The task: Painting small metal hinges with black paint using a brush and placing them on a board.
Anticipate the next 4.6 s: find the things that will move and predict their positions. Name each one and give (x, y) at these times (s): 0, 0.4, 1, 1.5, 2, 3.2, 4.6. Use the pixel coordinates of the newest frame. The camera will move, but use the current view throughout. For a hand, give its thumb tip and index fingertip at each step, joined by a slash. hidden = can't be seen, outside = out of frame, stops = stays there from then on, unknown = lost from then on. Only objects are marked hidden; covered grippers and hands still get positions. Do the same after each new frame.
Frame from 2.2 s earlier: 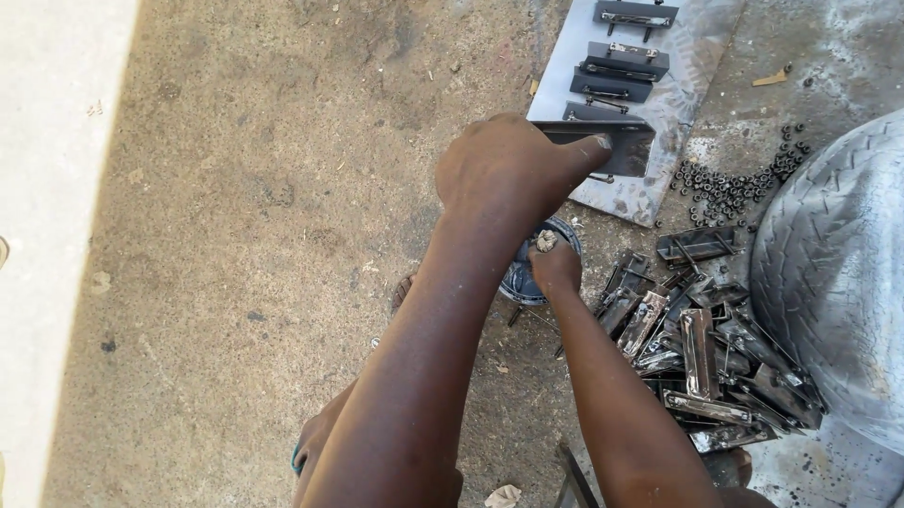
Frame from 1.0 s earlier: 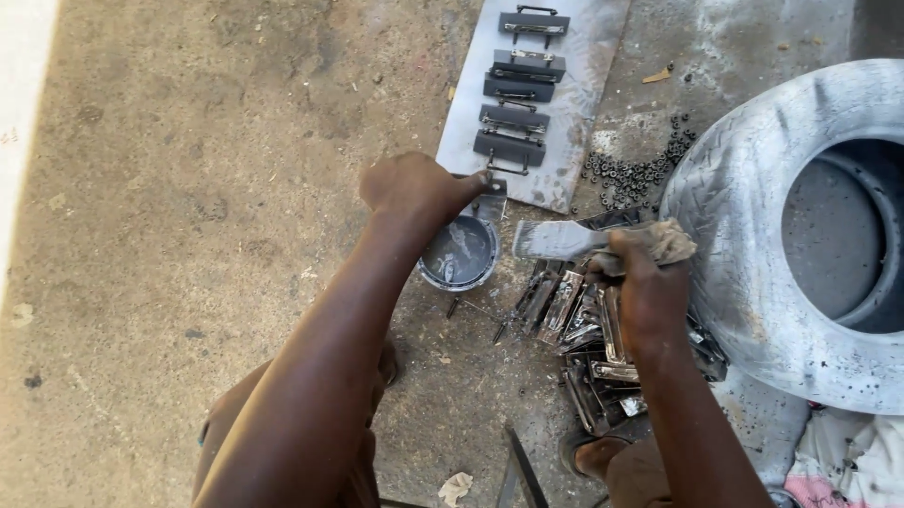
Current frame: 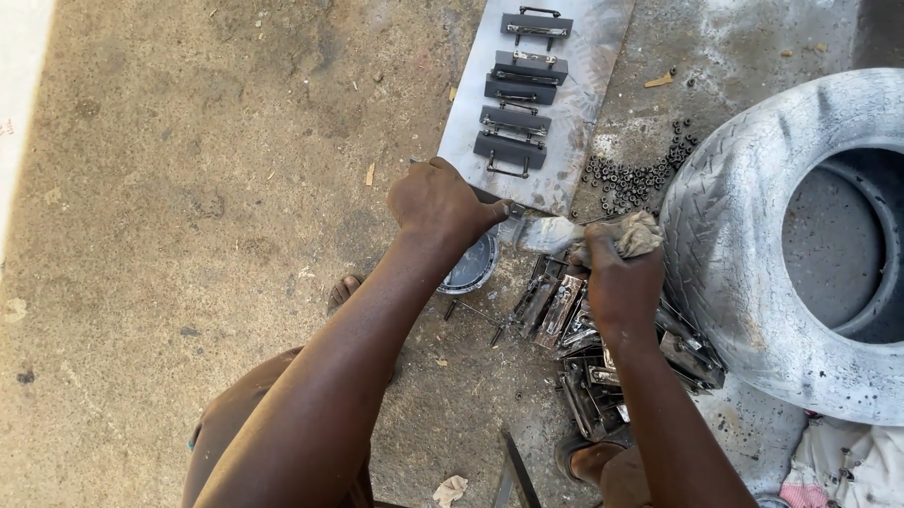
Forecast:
metal angle hinge with bolts: (487, 203) (487, 201) (488, 192) (497, 187) (514, 206) (514, 190) (498, 137)
paintbrush with cloth-wrapped handle: (582, 237) (582, 236) (578, 230) (633, 216) (670, 196) (685, 189) (621, 214)
left hand: (512, 201)/(432, 180) (515, 203)/(435, 184) (514, 193)/(436, 183) (488, 165)/(458, 216) (508, 183)/(475, 229) (497, 161)/(485, 223) (461, 122)/(487, 182)
right hand: (595, 226)/(603, 225) (591, 230)/(590, 232) (591, 226)/(588, 225) (653, 201)/(642, 210) (697, 188)/(687, 186) (723, 171)/(696, 167) (634, 204)/(636, 208)

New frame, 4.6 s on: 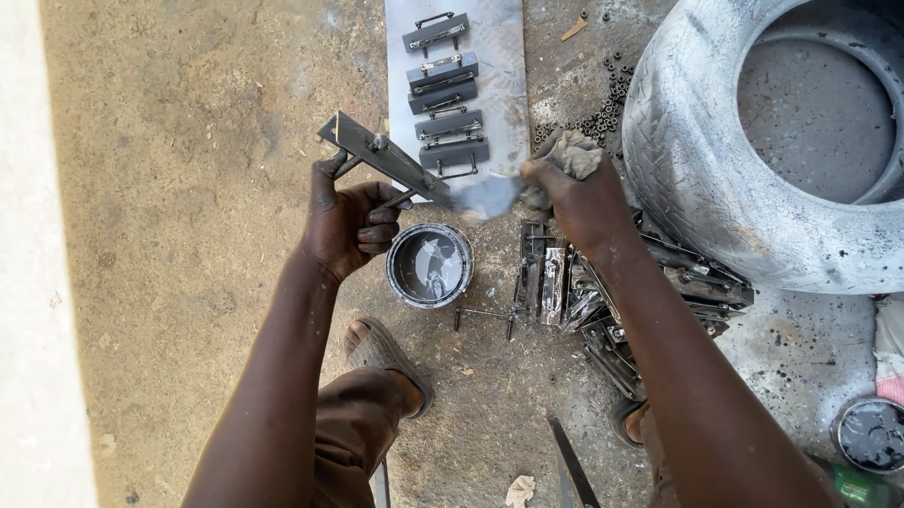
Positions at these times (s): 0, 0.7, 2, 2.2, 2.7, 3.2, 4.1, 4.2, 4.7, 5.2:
metal angle hinge with bolts: (384, 158) (446, 220) (423, 240) (423, 247) (431, 241) (426, 230) (409, 173) (408, 159) (418, 160) (466, 199)
paintbrush with cloth-wrapped handle: (523, 181) (535, 159) (529, 182) (486, 218) (482, 224) (521, 181) (530, 234) (502, 279) (499, 306) (506, 310)
left hand: (343, 160)/(395, 200) (427, 204)/(424, 230) (414, 220)/(372, 243) (433, 225)/(385, 250) (431, 223)/(383, 250) (420, 209)/(379, 242) (384, 159)/(394, 211) (377, 149)/(396, 202) (374, 142)/(402, 194) (434, 179)/(450, 250)
right hand: (529, 166)/(535, 169) (542, 135)/(551, 133) (529, 167)/(535, 172) (487, 205)/(496, 208) (486, 212)/(499, 223) (528, 167)/(531, 175) (515, 253)/(528, 228) (504, 296)/(515, 292) (494, 318)/(496, 311) (503, 325)/(504, 319)

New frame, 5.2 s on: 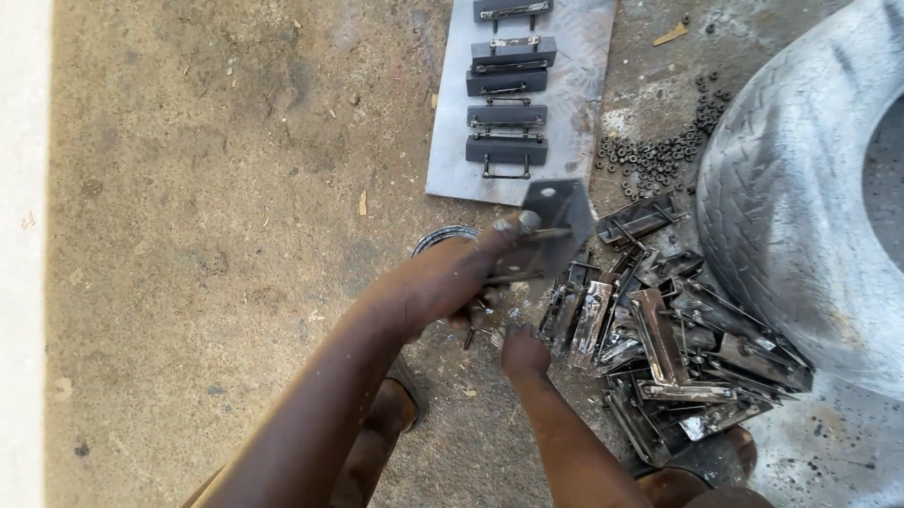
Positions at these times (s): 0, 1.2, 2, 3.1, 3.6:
metal angle hinge with bolts: (548, 233) (583, 252) (581, 258) (577, 282) (592, 268)
paintbrush with cloth-wrapped handle: (520, 330) (764, 342) (724, 350) (628, 294) (661, 331)
thin metal strip with two bolts: (492, 329) (756, 274) (705, 299) (605, 302) (619, 284)
left hand: (520, 203)/(507, 286) (572, 317)/(533, 237) (563, 323)/(537, 232) (574, 343)/(554, 248) (586, 340)/(560, 237)
right hand: (514, 347)/(515, 339) (719, 265)/(719, 270) (657, 274)/(661, 287) (595, 316)/(604, 282) (601, 273)/(600, 280)

